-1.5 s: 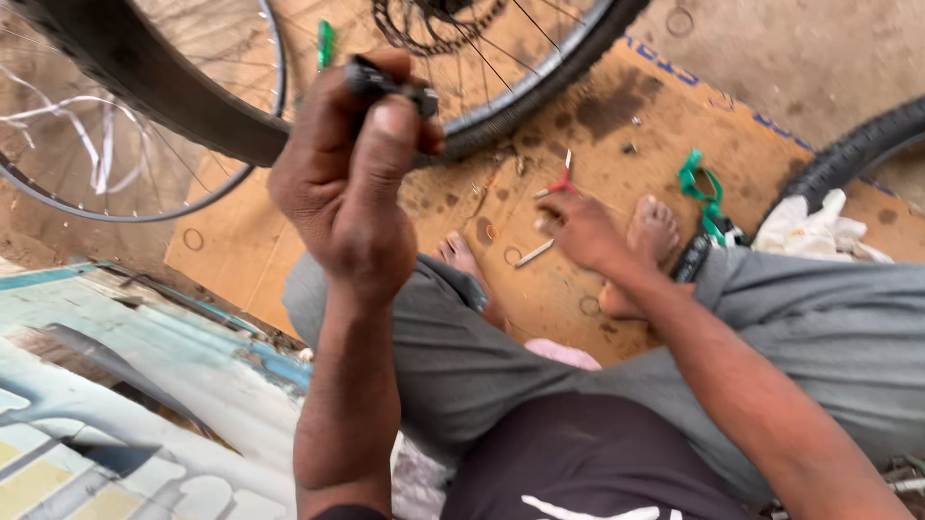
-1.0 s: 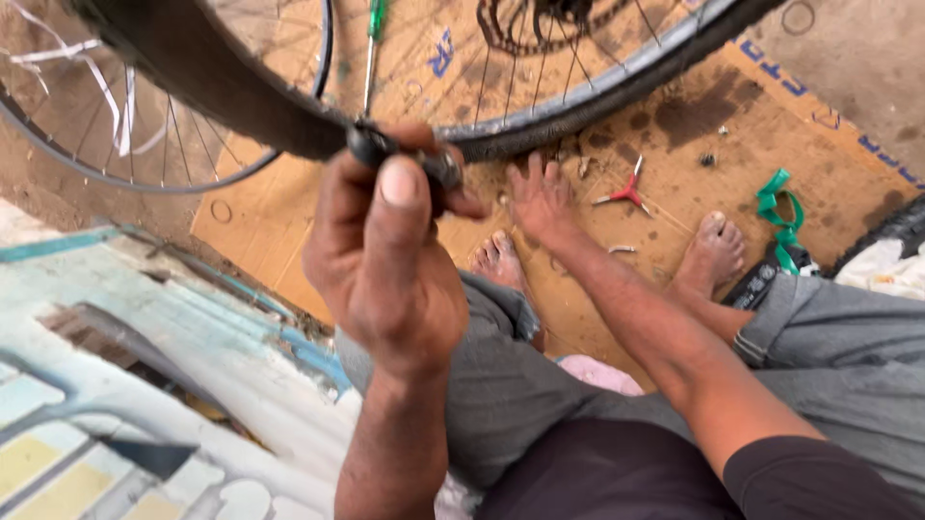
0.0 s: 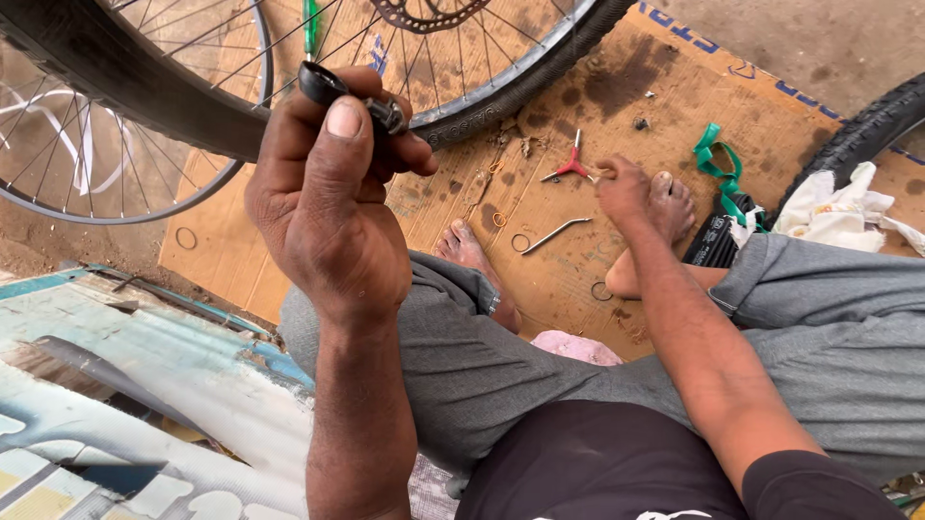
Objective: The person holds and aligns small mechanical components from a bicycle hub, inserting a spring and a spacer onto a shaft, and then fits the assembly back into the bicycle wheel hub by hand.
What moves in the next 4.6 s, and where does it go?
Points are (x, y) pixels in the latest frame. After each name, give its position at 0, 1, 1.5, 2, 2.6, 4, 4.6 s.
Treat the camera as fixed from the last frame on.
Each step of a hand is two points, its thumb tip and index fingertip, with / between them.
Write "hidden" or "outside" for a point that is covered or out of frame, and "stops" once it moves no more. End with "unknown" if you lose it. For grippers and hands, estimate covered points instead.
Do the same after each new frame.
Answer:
black metal arm with round socket and bolt: (348, 98) (402, 71) (417, 71) (629, 255) (654, 287) (624, 277) (625, 278)
small metal coil spring: (640, 124) (640, 124) (669, 165) (728, 249) (706, 272) (673, 269) (695, 266)
left hand: (333, 115)/(366, 96) (390, 74)/(414, 48) (400, 90)/(427, 61) (618, 265)/(644, 233) (646, 287)/(672, 272) (666, 283)/(662, 253) (663, 280)/(659, 283)
right hand: (601, 172)/(596, 159) (626, 130)/(641, 100) (624, 122)/(625, 115) (748, 255)/(727, 231) (735, 272)/(714, 250) (687, 292)/(677, 255) (692, 286)/(691, 253)

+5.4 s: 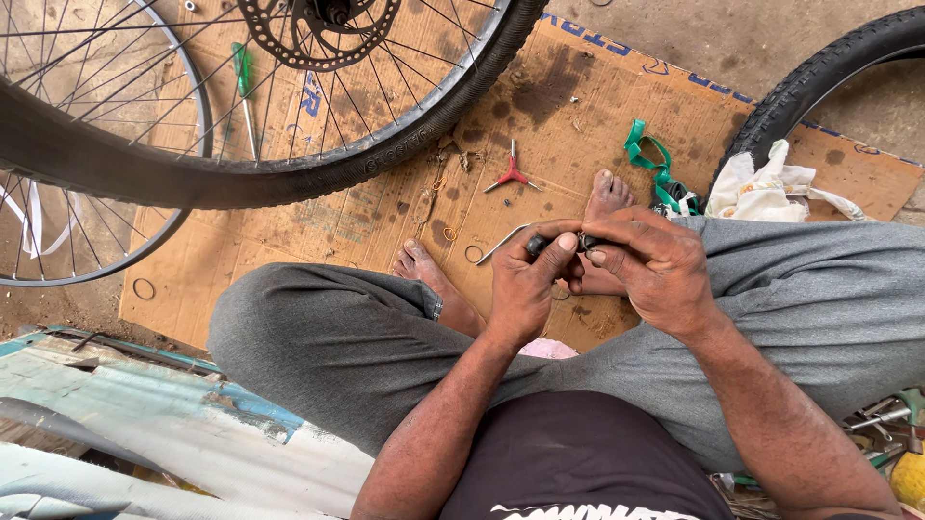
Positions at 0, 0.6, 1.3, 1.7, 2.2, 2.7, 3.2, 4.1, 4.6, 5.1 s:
black metal arm with round socket and bolt: (539, 247) (536, 250) (543, 241) (532, 236) (543, 245) (560, 240) (565, 222) (554, 219) (560, 223) (562, 223)
small black spacer ring: hidden hidden (598, 240) (593, 236) (636, 225) hidden hidden (595, 213) (585, 218) (577, 217)
left hand: (569, 240)/(581, 227) (568, 242)/(572, 235) (565, 239)/(575, 240) (556, 234)/(562, 235) (572, 238)/(574, 235) (578, 254)/(573, 222) (559, 232)/(571, 211) (542, 224)/(551, 204) (547, 227)/(557, 208) (550, 227)/(560, 208)
right hand: (596, 255)/(589, 228) (608, 244)/(595, 230) (615, 241)/(608, 226) (610, 236)/(602, 224) (675, 194)/(654, 217) (593, 223)/(581, 215) (602, 216)/(586, 199) (598, 227)/(583, 189) (598, 219)/(582, 204) (588, 215)/(582, 198)

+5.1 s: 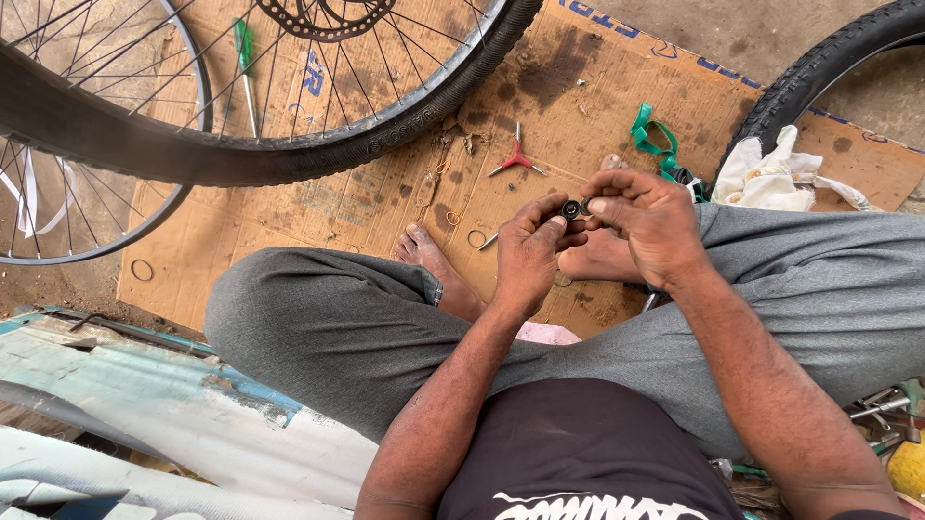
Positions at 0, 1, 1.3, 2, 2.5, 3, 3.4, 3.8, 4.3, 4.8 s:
small metal coil spring: hidden hidden hidden hidden hidden hidden (646, 184) (659, 174) (659, 200) (651, 194)
left hand: (556, 216)/(567, 197) (557, 214)/(562, 192) (557, 216)/(562, 191) (573, 222)/(572, 192) (577, 223)/(568, 190) (570, 220)/(570, 193) (564, 218)/(570, 190) (567, 225)/(578, 192) (563, 224)/(573, 191) (558, 222)/(568, 188)
right hand: (597, 205)/(591, 187) (606, 203)/(591, 190) (600, 205)/(592, 195) (588, 205)/(589, 194) (589, 204)/(586, 190) (601, 204)/(594, 192) (642, 195)/(629, 167) (663, 179)/(647, 159) (670, 217)/(671, 188) (674, 212)/(660, 177)

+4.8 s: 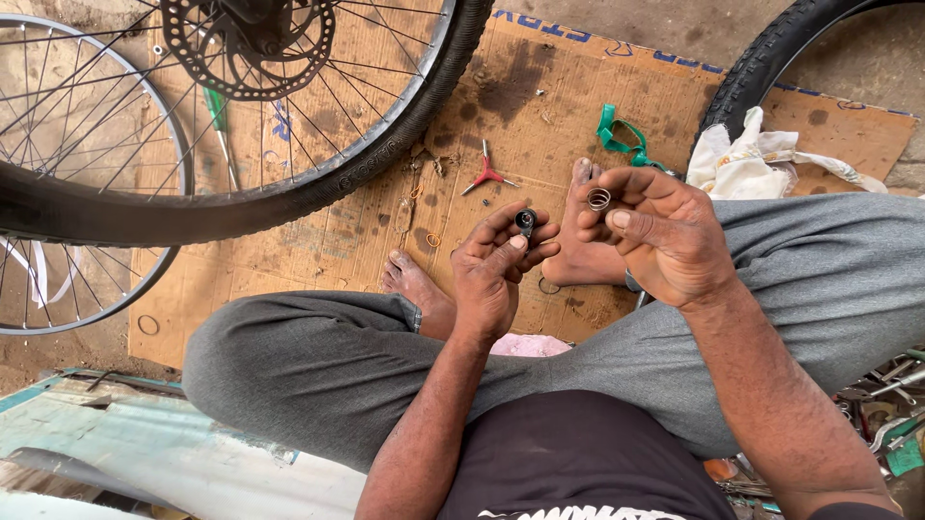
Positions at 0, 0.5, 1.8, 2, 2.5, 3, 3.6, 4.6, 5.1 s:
black metal arm with round socket and bolt: (525, 225) (529, 223) (524, 230) (527, 229) (525, 215) (530, 215) (554, 227) stops
small metal coil spring: (598, 199) (606, 195) hidden hidden (579, 208) (577, 203) (575, 226) stops
left hand: (518, 235)/(524, 200) (521, 236)/(523, 203) (533, 243)/(518, 205) (538, 243)/(524, 207) (527, 229)/(512, 198) (526, 231)/(515, 200) (538, 242)/(544, 211) (548, 245)/(546, 212) (545, 241)/(541, 207)
right hand: (622, 214)/(605, 182) (617, 213)/(599, 181) (558, 219)/(553, 205) (561, 213)/(553, 199) (594, 212)/(571, 187) (590, 204)/(573, 189) (587, 217)/(580, 204) (574, 217)/(566, 207) (585, 211)/(570, 209)

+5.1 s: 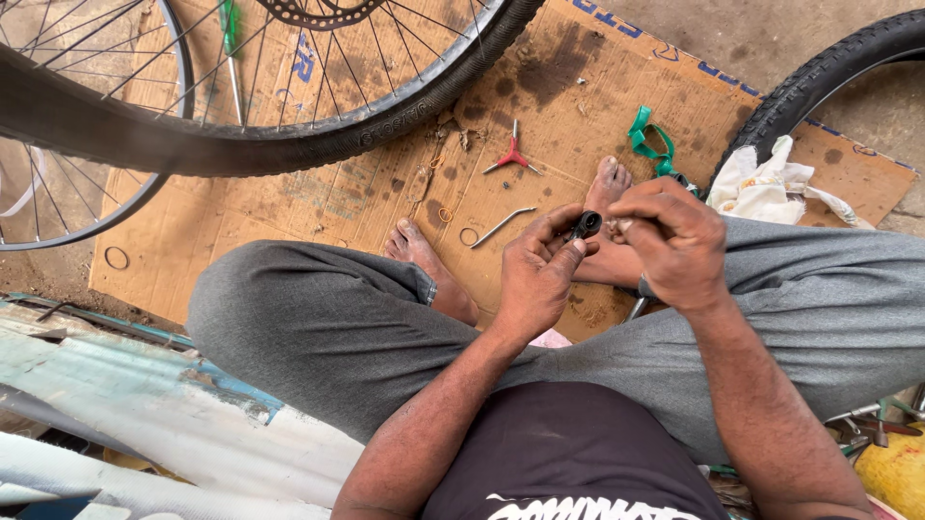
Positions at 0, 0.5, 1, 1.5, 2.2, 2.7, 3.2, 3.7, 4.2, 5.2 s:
small metal coil spring: (614, 227) (623, 225) (631, 224) (634, 218) (646, 220) (640, 224) (630, 223) (635, 221) (633, 223) (630, 210)
left hand: (580, 241)/(580, 206) (572, 237)/(572, 204) (579, 242)/(577, 206) (579, 243)/(579, 207) (584, 245)/(587, 209) (584, 244)/(585, 208) (570, 223)/(577, 213) (563, 228)/(577, 210) (576, 238)/(580, 208) (588, 244)/(568, 193)
right hand: (629, 217)/(616, 212) (635, 238)/(620, 203) (589, 238)/(592, 202) (602, 226)/(602, 207) (608, 235)/(610, 207) (594, 238)/(600, 210) (598, 236)/(597, 211) (603, 229)/(603, 214) (602, 240)/(606, 213) (601, 225)/(605, 199)

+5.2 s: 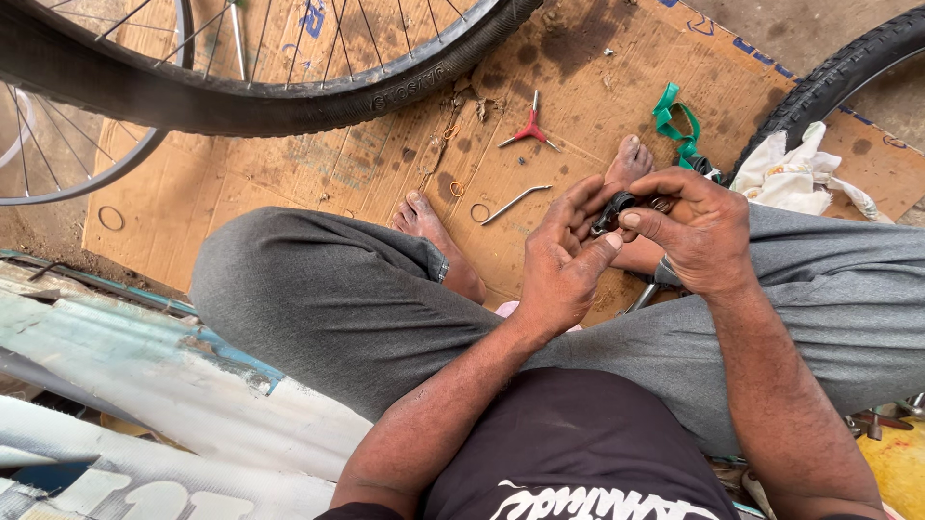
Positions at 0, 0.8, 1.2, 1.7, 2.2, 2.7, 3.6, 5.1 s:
black metal arm with round socket and bolt: (611, 212) (598, 199) (596, 201) (598, 202) (599, 200) (600, 203) (651, 213) (628, 207)
small metal coil spring: (659, 202) (682, 186) (686, 192) (668, 196) (664, 200) (670, 192) (742, 179) (664, 212)
left hand: (613, 236)/(595, 180) (576, 209)/(582, 178) (575, 209)/(578, 179) (578, 211)/(579, 179) (577, 210)/(580, 178) (572, 211)/(582, 181) (618, 224)/(643, 191) (615, 227)/(625, 189)
right hand: (627, 216)/(633, 188) (696, 210)/(677, 165) (689, 207)/(675, 172) (697, 214)/(672, 170) (683, 211)/(667, 180) (684, 199)/(668, 180) (781, 175)/(743, 171) (677, 198)/(669, 185)

